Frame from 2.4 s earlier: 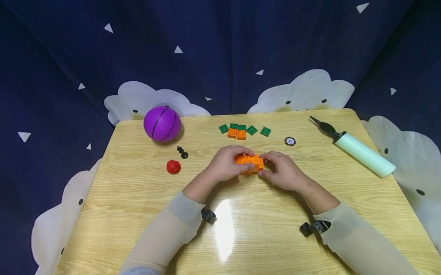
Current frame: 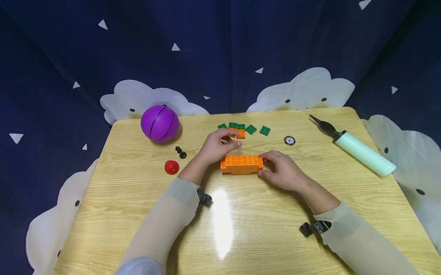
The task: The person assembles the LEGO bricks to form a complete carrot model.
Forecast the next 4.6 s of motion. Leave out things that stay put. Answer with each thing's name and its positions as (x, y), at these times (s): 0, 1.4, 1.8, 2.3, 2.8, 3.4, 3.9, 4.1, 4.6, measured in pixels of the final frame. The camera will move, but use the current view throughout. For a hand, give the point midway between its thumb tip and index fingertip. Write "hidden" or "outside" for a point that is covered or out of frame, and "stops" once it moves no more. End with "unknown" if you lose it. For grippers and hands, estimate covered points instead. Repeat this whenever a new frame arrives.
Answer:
small orange LEGO brick: (232, 132) (233, 137) (233, 139) (233, 141) (231, 143) (227, 145) (228, 149) (230, 152) (235, 158)
left hand: (242, 139) (235, 137) (235, 139) (234, 141) (232, 144) (229, 146) (232, 151) (233, 153) (238, 158)

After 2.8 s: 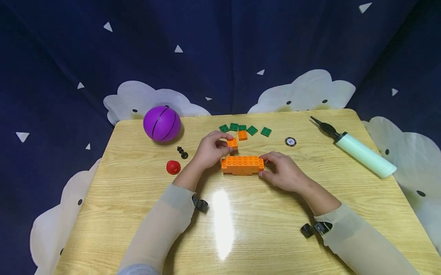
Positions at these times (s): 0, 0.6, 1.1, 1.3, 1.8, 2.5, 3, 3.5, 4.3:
small orange LEGO brick: (232, 144) (229, 146) (230, 150) (232, 152) (236, 158) stops
left hand: (234, 144) (231, 147) (233, 151) (235, 154) (239, 158) (240, 159) (240, 159) (240, 158) (229, 165)

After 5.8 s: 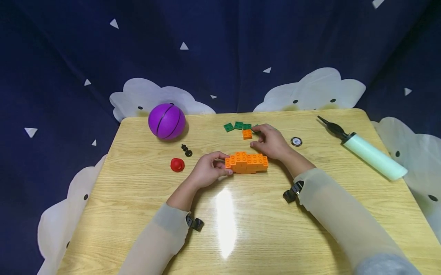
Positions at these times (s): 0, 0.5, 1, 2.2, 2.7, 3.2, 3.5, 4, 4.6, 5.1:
small orange LEGO brick: (247, 134) (246, 135) (249, 141) (256, 145) (254, 155) stops
right hand: (253, 136) (249, 136) (252, 140) (258, 145) (255, 154) (254, 157) (254, 158) (254, 158) (272, 135) (273, 130)

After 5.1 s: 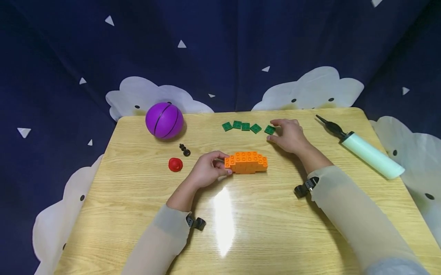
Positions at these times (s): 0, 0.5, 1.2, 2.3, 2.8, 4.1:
green square LEGO plate: (270, 130) (269, 132) (272, 134) (258, 150) stops
right hand: (271, 130) (272, 132) (272, 134) (260, 150) (258, 156) (264, 136)

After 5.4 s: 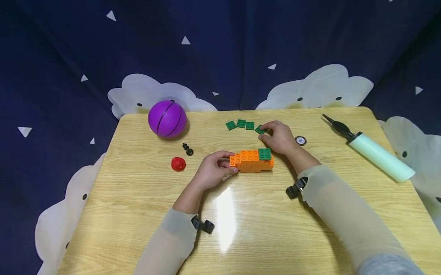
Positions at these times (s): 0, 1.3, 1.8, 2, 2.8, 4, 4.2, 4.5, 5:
green square LEGO plate: (260, 130) (259, 135) (254, 146) (253, 149) (253, 155) stops
right hand: (262, 133) (261, 136) (256, 147) (255, 151) (254, 156) (257, 148) (258, 140) (260, 132) (258, 129)

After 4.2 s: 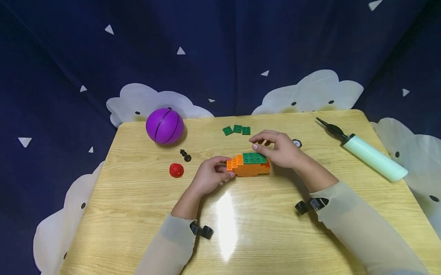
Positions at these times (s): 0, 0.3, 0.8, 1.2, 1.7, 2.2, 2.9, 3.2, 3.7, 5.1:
green square LEGO plate: (246, 131) (246, 131) (246, 131) (246, 131) (246, 131) (247, 133) (248, 134) (248, 137) (244, 140) (238, 159)
right hand: (254, 143) (255, 136) (254, 133) (250, 132) (248, 130) (249, 133) (251, 136) (250, 137) (246, 141) (240, 161)

